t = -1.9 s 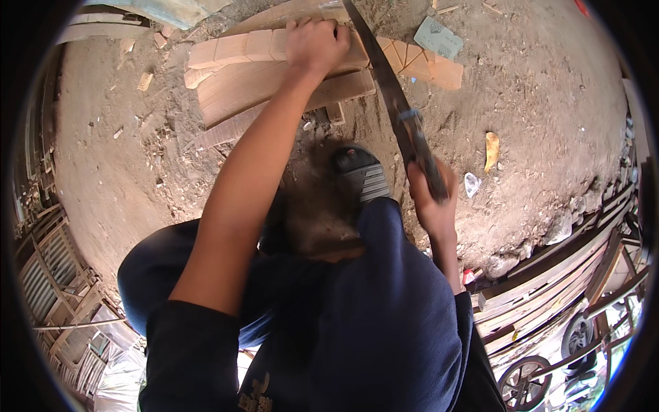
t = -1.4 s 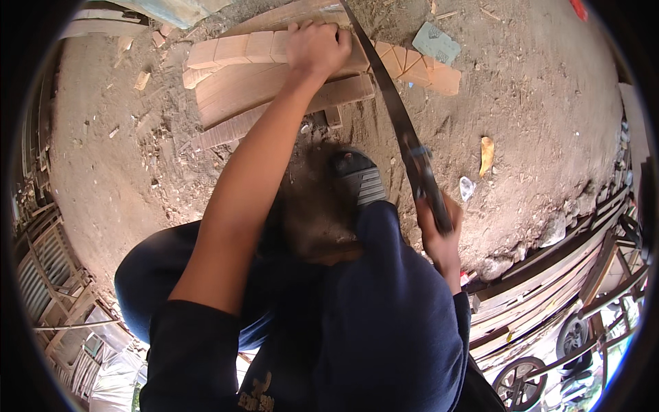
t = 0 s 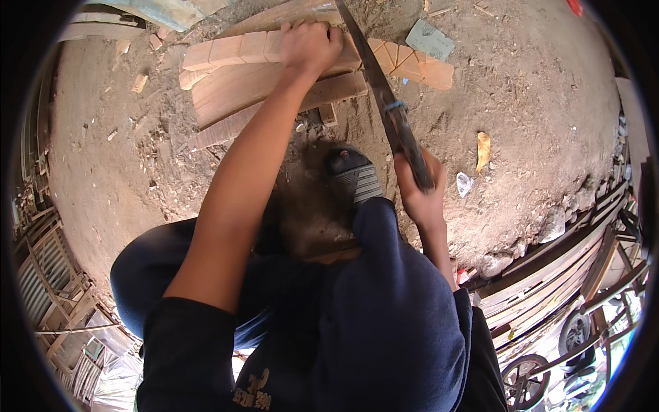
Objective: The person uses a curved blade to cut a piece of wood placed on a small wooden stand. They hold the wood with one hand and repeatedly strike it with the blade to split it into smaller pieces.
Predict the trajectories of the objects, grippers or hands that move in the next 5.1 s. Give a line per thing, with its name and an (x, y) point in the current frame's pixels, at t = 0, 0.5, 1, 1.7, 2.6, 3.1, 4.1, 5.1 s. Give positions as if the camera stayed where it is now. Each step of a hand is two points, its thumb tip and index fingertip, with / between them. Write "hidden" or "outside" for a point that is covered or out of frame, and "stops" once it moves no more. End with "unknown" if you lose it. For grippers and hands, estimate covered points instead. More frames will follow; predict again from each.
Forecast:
hand saw with wooden handle and blue tie: (391, 103) (395, 102) (402, 128) (396, 103) (405, 137) (403, 129) (390, 126) (404, 129)
right hand: (404, 166)/(404, 173) (408, 160)/(407, 167) (415, 187)/(415, 192) (411, 164)/(411, 172) (417, 192)/(415, 192) (416, 190)/(415, 193) (404, 188)/(403, 192) (419, 193)/(419, 202)

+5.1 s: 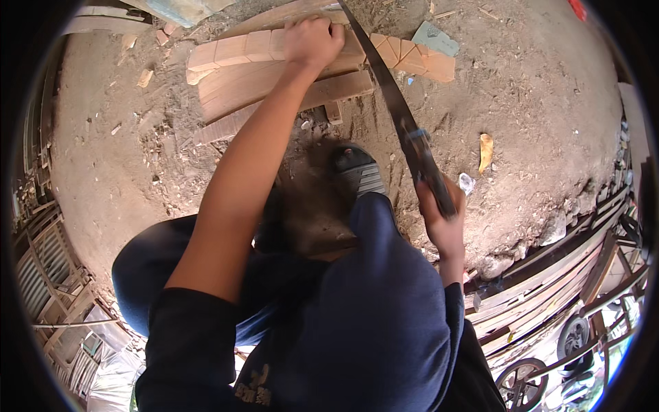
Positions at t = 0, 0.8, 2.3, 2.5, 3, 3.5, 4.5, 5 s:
hand saw with wooden handle and blue tie: (408, 124) (403, 112) (398, 125) (397, 134) (404, 144) (405, 130) (394, 129) (406, 126)
left hand: (334, 24)/(325, 31) (333, 24)/(325, 31) (333, 27)/(325, 33) (329, 27)/(322, 34) (329, 28)/(322, 33) (295, 254)/(270, 247) outside (310, 52)/(310, 15)
right hand: (421, 187)/(421, 196) (416, 180)/(416, 186) (408, 191)/(408, 196) (409, 199)/(407, 200) (413, 202)/(412, 207) (418, 190)/(418, 197) (400, 182)/(406, 178) (418, 184)/(419, 189)

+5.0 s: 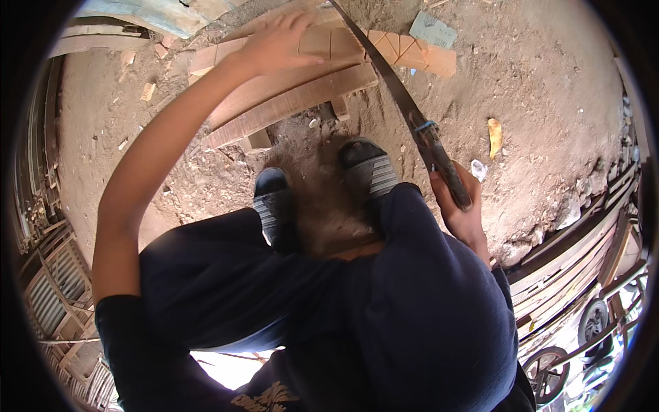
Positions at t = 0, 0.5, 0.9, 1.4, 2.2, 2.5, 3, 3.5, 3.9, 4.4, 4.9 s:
hand saw with wooden handle and blue tie: (416, 118) (416, 115) (417, 122) (413, 120) (420, 123) (405, 102) (411, 120) (409, 125) (409, 114) (402, 93) (410, 128)
left hand: (313, 54)/(309, 18) (319, 59)/(316, 25) (312, 58)/(314, 26) (313, 58)/(314, 26) (329, 57)/(311, 24) (326, 60)/(309, 27) (323, 58)/(309, 26) (327, 61)/(309, 27) (329, 60)/(314, 26) (312, 327)/(276, 307) outside
right hand: (432, 176)/(434, 181) (432, 167)/(430, 170) (434, 175)/(431, 176) (425, 177)/(427, 180) (434, 178)/(434, 184) (423, 164)/(423, 171) (427, 175)/(426, 182) (421, 180)/(421, 186) (419, 171)/(419, 176) (410, 156)/(411, 160) (421, 180)/(421, 184)

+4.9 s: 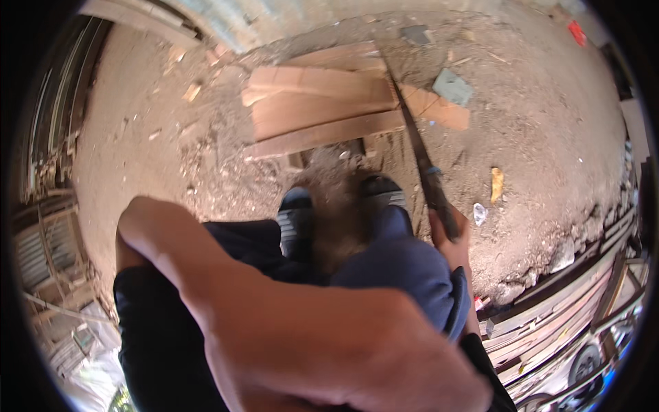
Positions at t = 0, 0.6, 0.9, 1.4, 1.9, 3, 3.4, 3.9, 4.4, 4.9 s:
hand saw with wooden handle and blue tie: (426, 165) (418, 146) (427, 155) (426, 148) (426, 161) (422, 131) (421, 135) (422, 139) (425, 156) (425, 158)
curved wood piece with cut lines: (362, 89) (362, 89) (376, 88) (374, 87) (367, 89) (372, 89) (373, 89) (372, 90) stops
left hand: outside (333, 111)/(333, 88) (357, 98)/(362, 63) (363, 102)/(357, 69) (356, 100)/(358, 65) (362, 103)/(361, 69) stops
right hand: (431, 208)/(431, 213) (431, 198)/(429, 203) (430, 204)/(430, 206) (433, 197)/(433, 201) (435, 208)/(432, 215) (427, 181)/(425, 186) (426, 179)/(425, 185) (425, 182)/(424, 188) (434, 199)/(431, 201) (430, 199)/(427, 197)

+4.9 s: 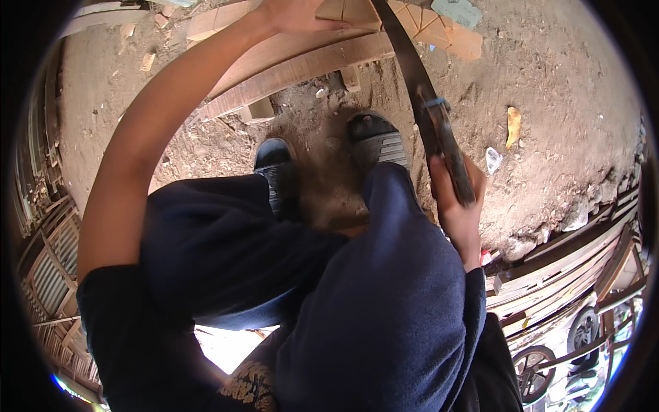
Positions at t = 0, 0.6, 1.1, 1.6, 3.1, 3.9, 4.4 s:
hand saw with wooden handle and blue tie: (428, 99) (423, 65) (429, 98) (438, 108) (434, 74) (440, 65) (430, 60)
curved wood piece with cut lines: (342, 9) (347, 9) (343, 10) (341, 9) (348, 19) (349, 24) (343, 23)
left hand: (341, 27)/outside (342, 26)/outside (340, 26)/outside (339, 26)/outside (345, 35)/outside (349, 35)/(324, 3) (347, 33)/(324, 5)
right hand: (435, 155)/(432, 150) (434, 129)/(431, 131) (441, 158)/(436, 153) (448, 166)/(442, 165) (451, 134)/(450, 138) (458, 122)/(455, 124) (448, 118)/(443, 118)

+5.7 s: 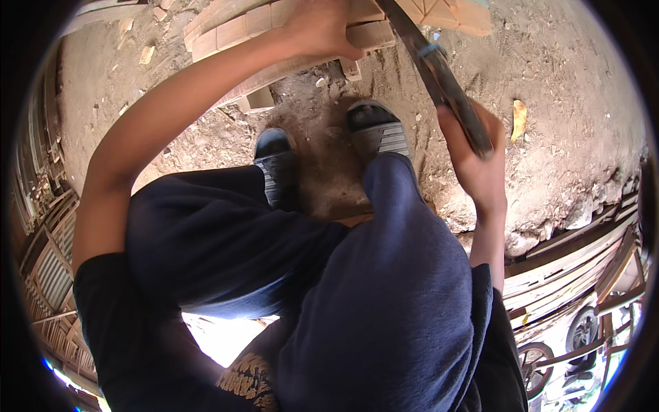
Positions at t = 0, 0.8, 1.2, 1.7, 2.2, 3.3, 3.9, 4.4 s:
hand saw with wooden handle and blue tie: (430, 56) (446, 70) (428, 48) (444, 69) (446, 67) (442, 64) (440, 56) (437, 50)
right hand: (448, 117)/(446, 124) (466, 129)/(462, 134) (448, 105)/(449, 114) (465, 130)/(462, 131) (466, 126)/(462, 132) (462, 122)/(459, 121) (462, 114)/(461, 121) (458, 103)/(457, 110)

